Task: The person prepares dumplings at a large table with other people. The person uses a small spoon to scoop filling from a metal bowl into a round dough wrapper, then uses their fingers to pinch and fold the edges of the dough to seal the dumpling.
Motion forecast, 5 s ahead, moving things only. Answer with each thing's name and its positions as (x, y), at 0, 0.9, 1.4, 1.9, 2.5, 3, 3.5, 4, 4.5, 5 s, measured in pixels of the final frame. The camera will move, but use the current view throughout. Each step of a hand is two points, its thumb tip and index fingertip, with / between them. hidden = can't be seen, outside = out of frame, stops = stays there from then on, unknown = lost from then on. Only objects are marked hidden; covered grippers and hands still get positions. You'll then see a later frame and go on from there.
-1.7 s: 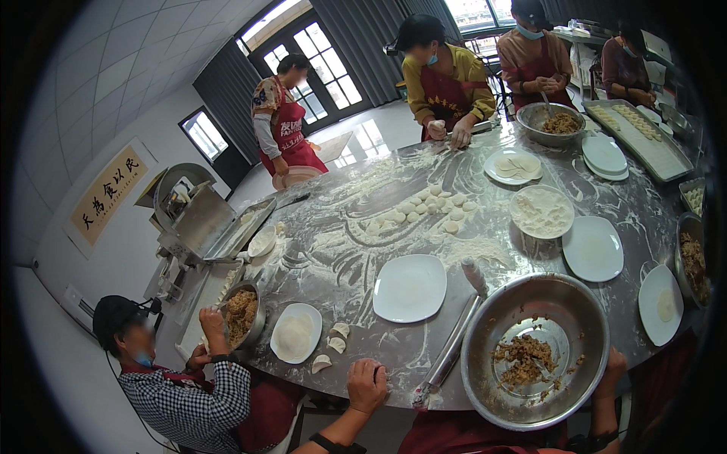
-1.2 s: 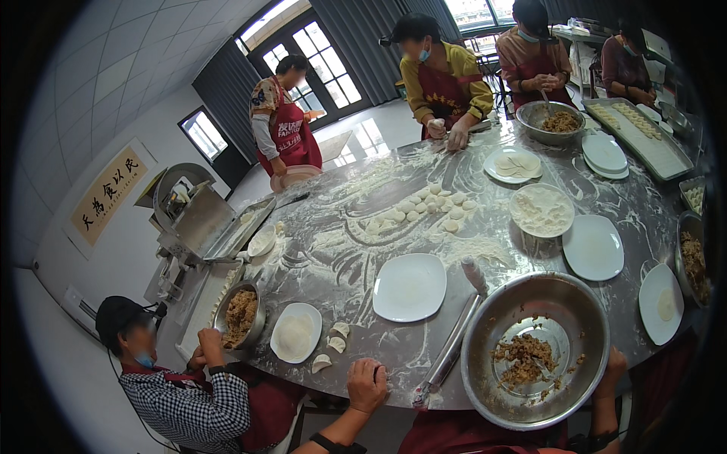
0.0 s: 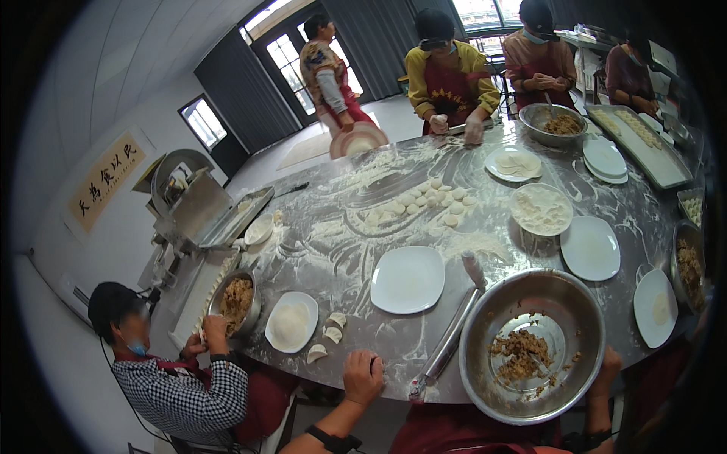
round dough wrapper: (290, 323) (282, 321) (284, 314) (285, 318) (284, 319) (283, 324) (269, 305) (389, 347) (440, 362) (442, 359)
flat metal filling spoon: hidden hidden hidden hidden hidden hidden hidden (520, 365) (512, 356) (487, 372)
left hand: (359, 349)/(356, 348) (260, 325)/(258, 317) (274, 325)/(276, 321) (260, 331)/(261, 332) (263, 321)/(264, 321) (260, 323)/(261, 320) (259, 299)/(257, 293) (367, 333)/(367, 325) (428, 351)/(433, 341) (420, 347)/(431, 337)
right hand: (570, 345)/(579, 347) (554, 359)/(556, 357) (559, 351)/(563, 350) (565, 352)/(572, 353) (567, 351)/(576, 357) (567, 353)/(577, 358) (574, 344)/(578, 347) (525, 369)/(528, 350) (509, 353)/(508, 350) (490, 364)/(489, 361)

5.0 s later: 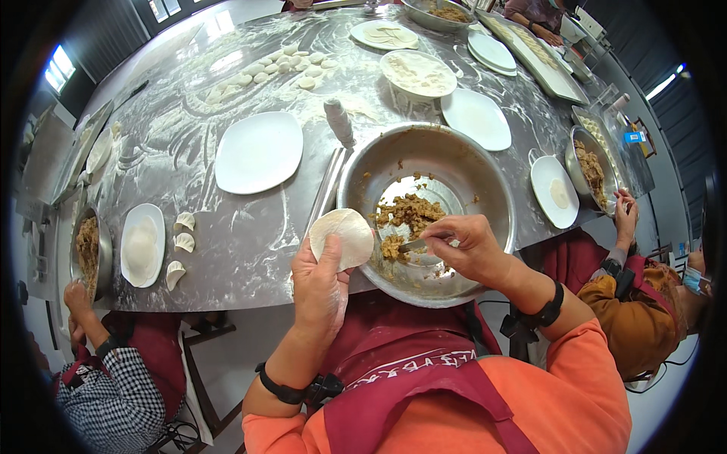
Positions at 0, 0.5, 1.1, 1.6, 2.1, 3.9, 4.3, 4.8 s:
round dough wrapper: (342, 237) (333, 238) (332, 238) (334, 230) (404, 219) (395, 222) (403, 209) (413, 207)
flat metal filling spoon: (413, 244) (396, 246) (394, 253) (417, 234) (449, 212) (447, 239) (446, 241) (464, 217)
left hand: (313, 222)/(323, 207) (305, 224)/(316, 209) (305, 225)/(316, 209) (305, 216)/(314, 201) (351, 184)/(385, 179) (329, 186)/(383, 184) (348, 170)/(391, 170) (353, 164)/(400, 166)
right hand: (414, 233)/(412, 228) (398, 239)/(394, 232) (393, 244)/(385, 238) (416, 212)/(406, 214) (461, 217)/(455, 206) (459, 226)/(454, 217) (452, 244)/(453, 237) (486, 193)/(477, 192)

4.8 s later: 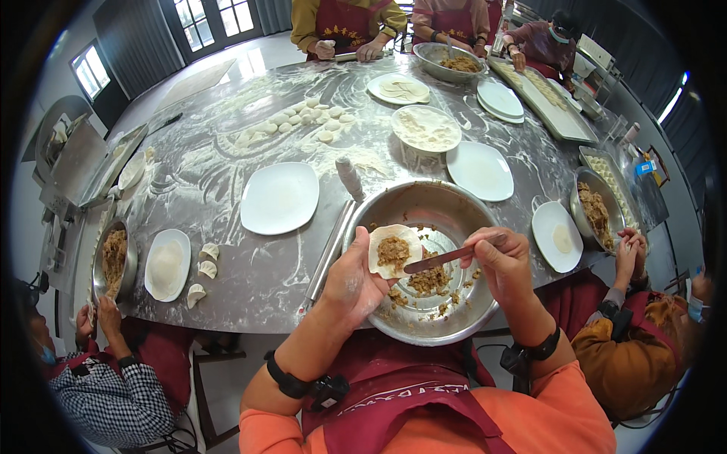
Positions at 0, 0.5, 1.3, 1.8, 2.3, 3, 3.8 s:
round dough wrapper: (394, 251) (403, 268) (394, 275) (371, 269) (366, 286) (418, 286) (409, 324)
flat metal filling spoon: (440, 260) (430, 255) (434, 252) (454, 243) (434, 308) hidden hidden
left hand: (341, 213)/(385, 215) (355, 226)/(402, 238) (340, 232)/(392, 239) (314, 231)/(365, 233) (307, 241)/(358, 240) (351, 234)/(405, 238) (422, 286)/(407, 239)
right hand: (460, 237)/(452, 236) (446, 227)/(438, 228) (453, 219)/(444, 222) (467, 218)/(460, 217) (433, 284)/(434, 282) (424, 294)/(439, 274) (413, 303)/(426, 282)

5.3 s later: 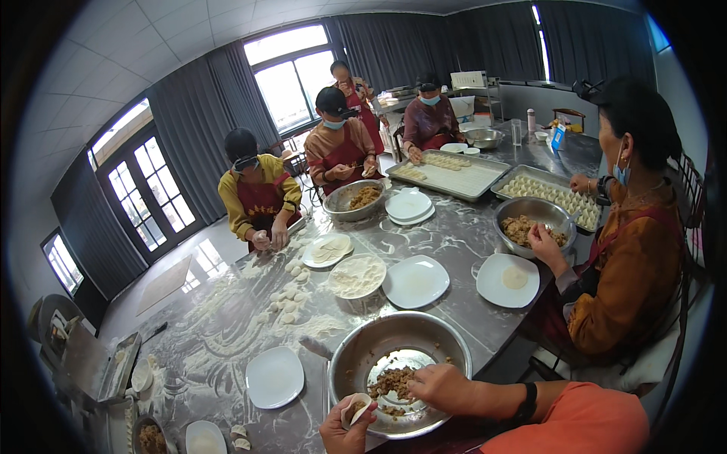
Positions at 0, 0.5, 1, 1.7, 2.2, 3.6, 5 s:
round dough wrapper: (357, 410) (361, 408) (371, 408) (380, 410) (378, 408) (373, 401) (364, 394)
left hand: (348, 382)/(333, 367) (358, 382)/(345, 366) (368, 383)/(356, 367) (374, 391)/(364, 374) (374, 396)/(365, 379) (366, 397)/(358, 384) (358, 391)/(350, 376)
right hand: (400, 385)/(403, 382) (416, 379)/(418, 378) (412, 379)/(418, 372) (380, 400)/(372, 387) (375, 397)/(369, 386) (371, 393)/(367, 385) (362, 387)/(360, 379)

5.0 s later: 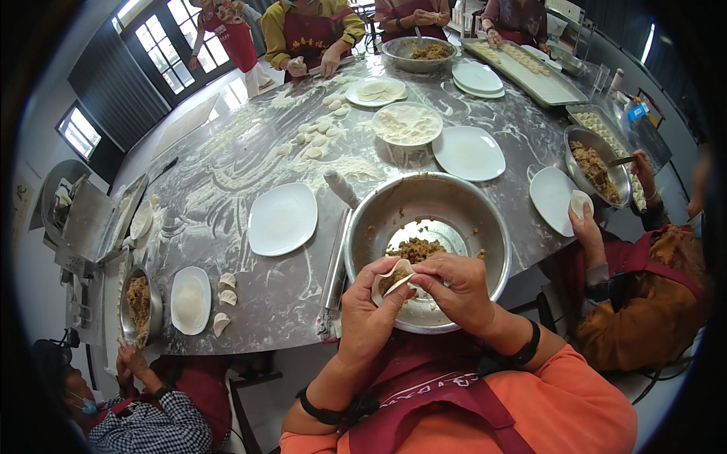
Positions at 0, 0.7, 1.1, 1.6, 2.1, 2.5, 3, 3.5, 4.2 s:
round dough wrapper: (394, 280) (397, 282) (404, 283) (405, 284) (399, 280) (402, 280) (412, 289) (417, 288) (396, 280)
left hand: (389, 275)/(384, 251) (390, 277)/(386, 254) (398, 279)/(384, 249) (402, 282)/(389, 251) (391, 274)/(381, 251) (397, 272)/(389, 248) (398, 286)/(385, 249) (396, 286)/(391, 253) (387, 275)/(379, 251)

